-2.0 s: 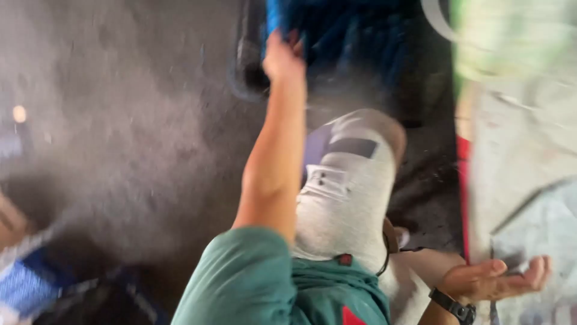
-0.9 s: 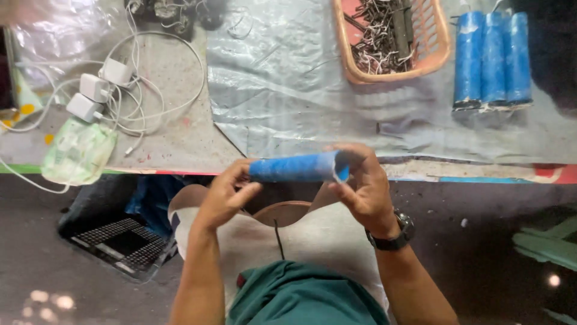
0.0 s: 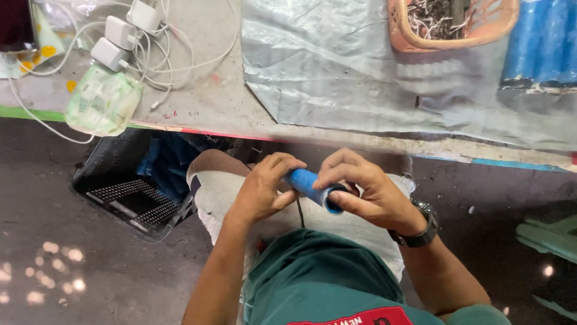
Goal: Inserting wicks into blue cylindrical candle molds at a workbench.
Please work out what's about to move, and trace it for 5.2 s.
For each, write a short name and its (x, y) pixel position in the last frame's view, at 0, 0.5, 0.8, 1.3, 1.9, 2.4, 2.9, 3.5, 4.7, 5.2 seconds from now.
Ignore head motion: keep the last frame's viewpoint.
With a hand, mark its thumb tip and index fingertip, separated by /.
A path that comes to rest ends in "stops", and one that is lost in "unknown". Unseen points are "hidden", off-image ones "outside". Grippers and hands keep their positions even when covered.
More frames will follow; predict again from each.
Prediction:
blue cylindrical candle mold: (314, 188) (315, 193) (311, 187) (306, 173) (323, 80) (330, 79) (336, 78) (343, 84) (303, 74) (300, 64)
left hand: (299, 192)/(305, 166) (298, 196)/(303, 170) (293, 190)/(299, 163) (298, 185)/(297, 157) (337, 97)/(321, 78) (327, 104)/(321, 66) (215, 12)/outside outside outside outside
right hand: (328, 192)/(316, 185) (331, 206)/(320, 203) (325, 201)/(318, 198) (359, 185)/(358, 168) (366, 179)/(368, 146) (383, 151)/(388, 127) (355, 125)/(356, 113) (327, 85)/(348, 57) (298, 99)/(307, 68) (403, 80)/(414, 28)

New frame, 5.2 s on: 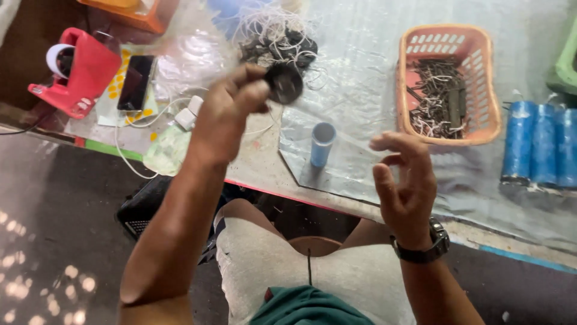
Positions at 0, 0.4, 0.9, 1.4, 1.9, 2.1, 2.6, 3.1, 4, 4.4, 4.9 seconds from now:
black round mold cap with white wick: (283, 84) (325, 210) (324, 216) (301, 213) (329, 212) (336, 209) (326, 219) (324, 221) (338, 95) (311, 76) (296, 85)
left hand: (265, 91)/(272, 78) (318, 210)/(324, 208) (319, 235)/(313, 198) (296, 223)/(312, 197) (331, 230)/(329, 197) (332, 234)/(325, 208) (331, 236)/(336, 204) (332, 242)/(329, 204) (337, 128)/(312, 101) (313, 108)/(291, 71) (297, 114)/(280, 75)
right hand: (378, 164)/(387, 133) (326, 210)/(330, 205) (321, 217)/(325, 215) (333, 227)/(326, 220) (320, 225)/(332, 193) (339, 224)/(347, 191) (321, 233)/(328, 206) (325, 236)/(326, 215) (347, 159)/(351, 162) (323, 130)/(321, 127) (321, 129)/(324, 128)

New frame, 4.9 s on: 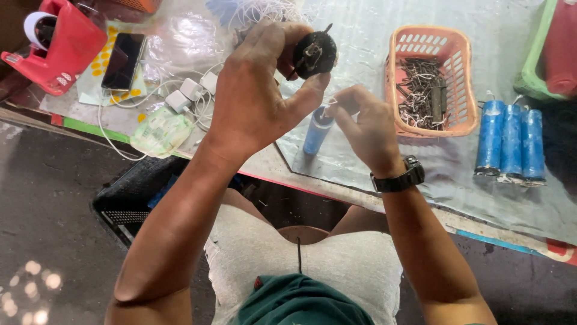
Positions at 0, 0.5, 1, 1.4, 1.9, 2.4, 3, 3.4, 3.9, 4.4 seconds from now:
blue cylindrical candle mold: (316, 132) (316, 132) (316, 132) (316, 132) (316, 132) (324, 138) (335, 119) stops
black round mold cap with white wick: (315, 55) (318, 61) (306, 85) (328, 85) (312, 95) (328, 112) (315, 104) stops
left hand: (322, 77)/(309, 35) (327, 83)/(313, 43) (311, 104)/(304, 68) (336, 97)/(328, 67) (323, 109)/(311, 79) (323, 125)/(327, 100) (314, 119)/(319, 87) (309, 114)/(330, 87) (316, 118)/(334, 83) (319, 117)/(323, 83)
right hand: (330, 105)/(333, 104) (328, 109)/(331, 113) (333, 118)/(330, 112) (322, 113)/(322, 105) (326, 119)/(322, 112) (322, 130)/(331, 97) (312, 119)/(323, 93) stops

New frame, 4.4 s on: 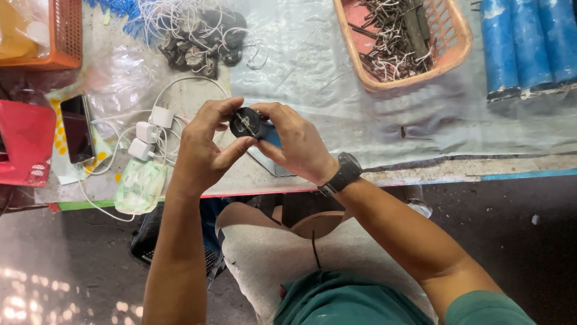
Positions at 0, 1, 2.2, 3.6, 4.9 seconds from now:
blue cylindrical candle mold: (269, 135) (253, 138) (319, 147) (215, 198) (283, 162)
black round mold cap with white wick: (245, 123) (253, 128) (343, 94) (233, 221) (289, 184)
left hand: (254, 139)/(242, 99) (265, 140)/(257, 110) (252, 225)/(258, 211) (187, 191)/(184, 192) (281, 130)/(279, 135)
right hand: (252, 139)/(250, 109) (256, 139)/(241, 121) (348, 116)/(348, 94) (330, 172)/(321, 165) (292, 138)/(296, 135)

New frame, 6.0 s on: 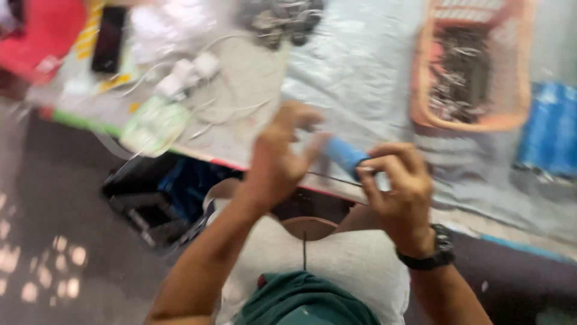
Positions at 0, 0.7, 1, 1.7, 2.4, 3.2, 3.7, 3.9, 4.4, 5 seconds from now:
blue cylindrical candle mold: (345, 155) (503, 180) (532, 180) (473, 179) (357, 196) (355, 160) (359, 160) (367, 164) hidden hidden
black round mold cap with white wick: hidden (505, 156) (535, 156) (429, 183) (334, 207) (333, 176) hidden hidden hidden hidden
thin dark metal pin: hidden hidden hidden (443, 133) (379, 170) hidden hidden hidden hidden hidden
left hand: (327, 136)/(321, 117) (450, 68)/(447, 71) (447, 71)/(444, 73) (446, 118)/(439, 119) (385, 164)/(379, 154) (318, 152)/(324, 131) (336, 162)/(343, 162) (351, 150)/(350, 159) (353, 153)/(349, 168) (354, 155)/(351, 168)
right hand: (360, 168)/(366, 170) (509, 196)/(511, 201) (542, 196)/(537, 203) (482, 184)/(486, 186) (380, 184)/(383, 188) (381, 144)/(386, 145) (373, 147)/(374, 149) (376, 148)/(376, 152) (376, 152)/(373, 153) (377, 153)/(375, 151)

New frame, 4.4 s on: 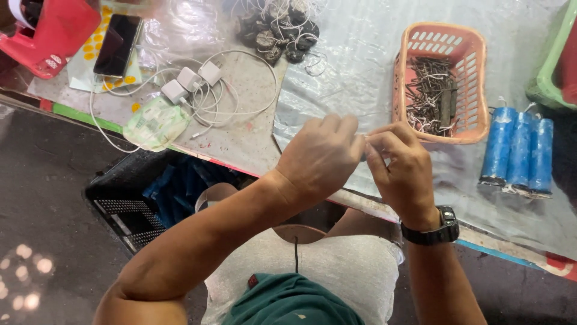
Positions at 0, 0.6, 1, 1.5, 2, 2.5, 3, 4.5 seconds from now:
right hand: (366, 144)/(364, 144) (368, 144)/(366, 143) (367, 144)/(365, 143) (367, 143)/(365, 144) (370, 142)/(368, 143) (371, 141)/(368, 142) (372, 138)/(369, 140) (369, 141)/(370, 130)

